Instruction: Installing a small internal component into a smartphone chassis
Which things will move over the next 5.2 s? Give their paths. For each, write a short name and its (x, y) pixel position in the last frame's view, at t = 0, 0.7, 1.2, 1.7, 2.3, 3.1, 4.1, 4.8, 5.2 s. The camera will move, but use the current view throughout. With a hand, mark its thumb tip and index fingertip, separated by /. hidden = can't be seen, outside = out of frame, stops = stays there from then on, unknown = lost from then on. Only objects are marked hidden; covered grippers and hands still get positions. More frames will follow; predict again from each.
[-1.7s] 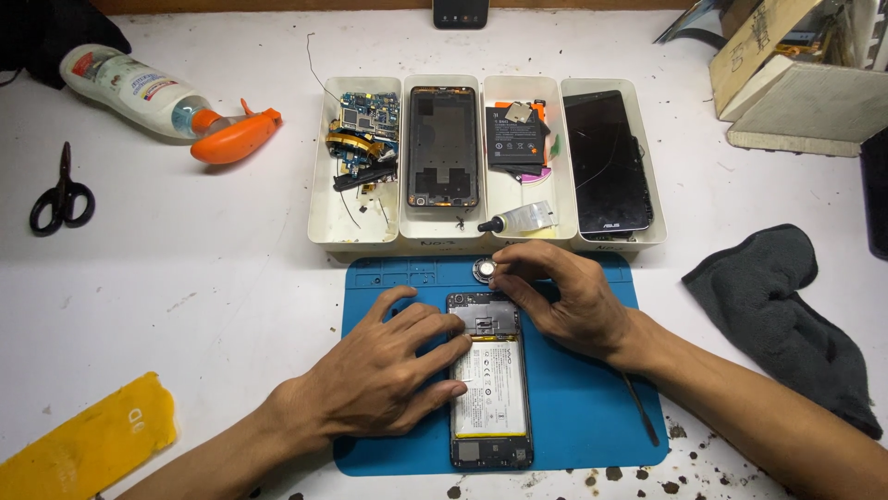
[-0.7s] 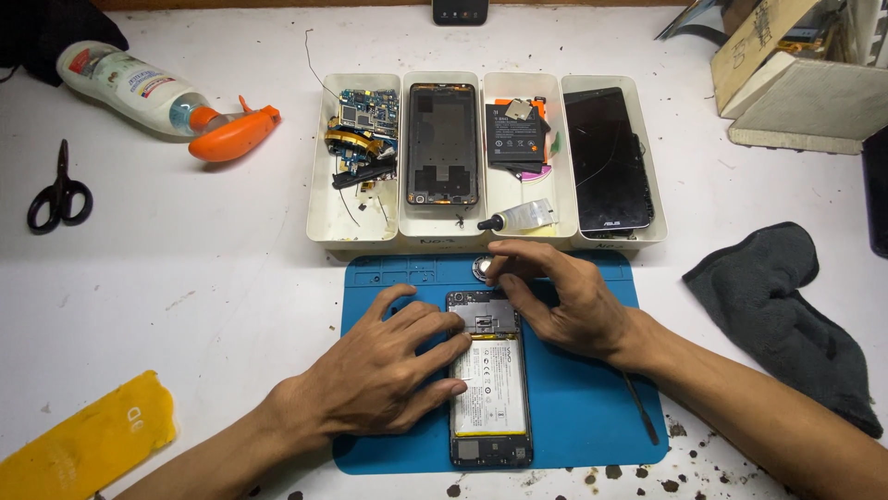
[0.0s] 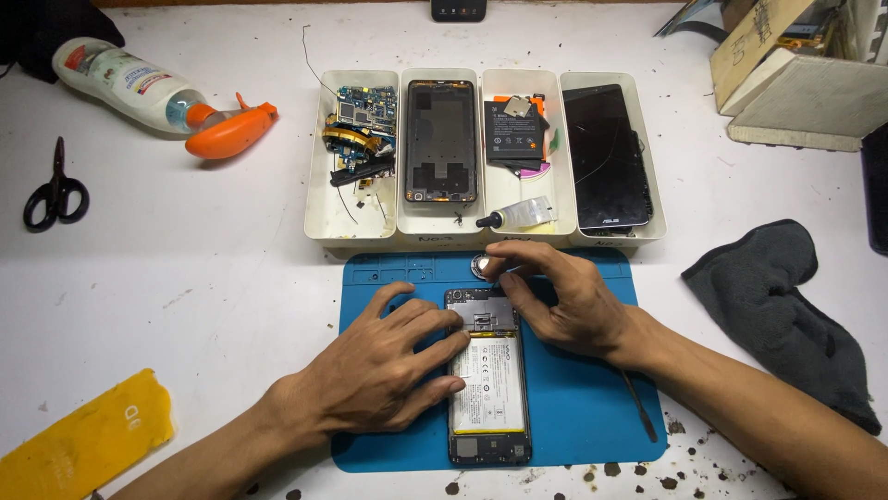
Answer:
small thin metal screwdriver bit: hidden (504, 274) (493, 272) (467, 282) (455, 284) (514, 269) (493, 266) stops
left hand: (461, 386)/(468, 341) (457, 369)/(459, 336) (414, 301)/(405, 293) (417, 308)/(414, 278) (424, 317)/(429, 273) (418, 310)/(418, 284) (419, 309)/(421, 287) (446, 354)/(451, 325) (459, 378)/(459, 334)
right hand: (503, 281)/(492, 250) (515, 260)/(498, 224) (502, 265)/(500, 252) (478, 290)/(470, 285) (476, 291)/(465, 289) (533, 279)/(527, 272) (533, 286)/(500, 267) (534, 282)/(503, 259) (529, 284)/(508, 260)

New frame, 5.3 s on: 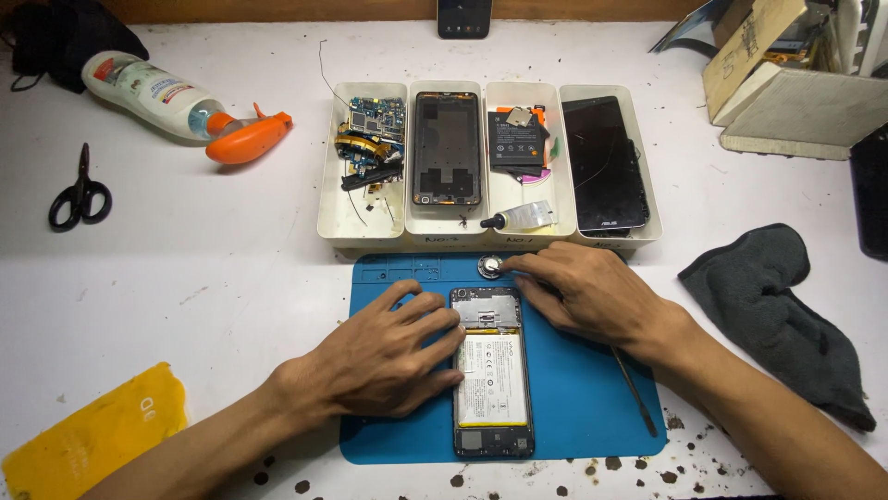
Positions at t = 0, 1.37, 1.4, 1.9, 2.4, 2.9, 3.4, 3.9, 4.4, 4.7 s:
right hand: (518, 284)/(503, 263) (515, 279)/(502, 262) (515, 278)/(502, 262) (515, 276)/(500, 255) (513, 277)/(497, 260) (510, 278)/(493, 263) (519, 281)/(489, 261) stops

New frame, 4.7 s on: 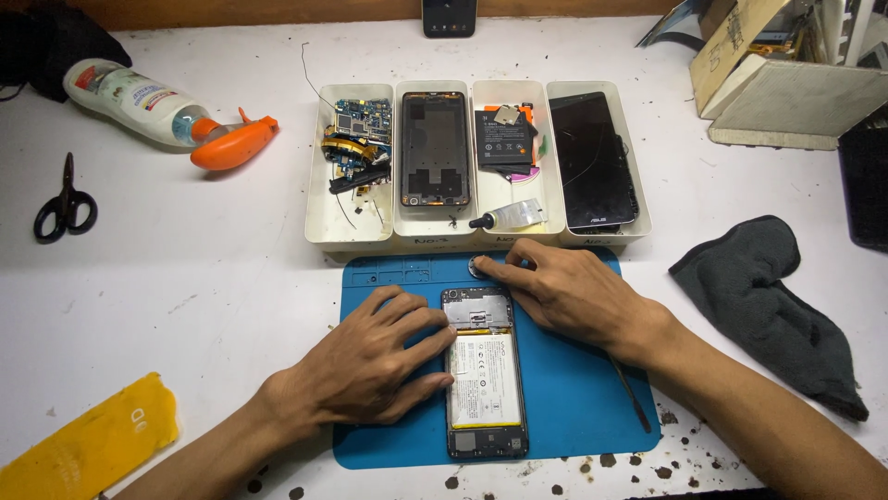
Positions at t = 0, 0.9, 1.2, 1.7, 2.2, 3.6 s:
small thin metal screwdriver bit: hidden hidden hidden hidden (511, 250) (478, 275)
right hand: (509, 288)/(475, 258) (508, 292)/(473, 258) (512, 292)/(474, 258) (520, 292)/(474, 257) (530, 286)/(522, 266) (487, 251)/(482, 244)

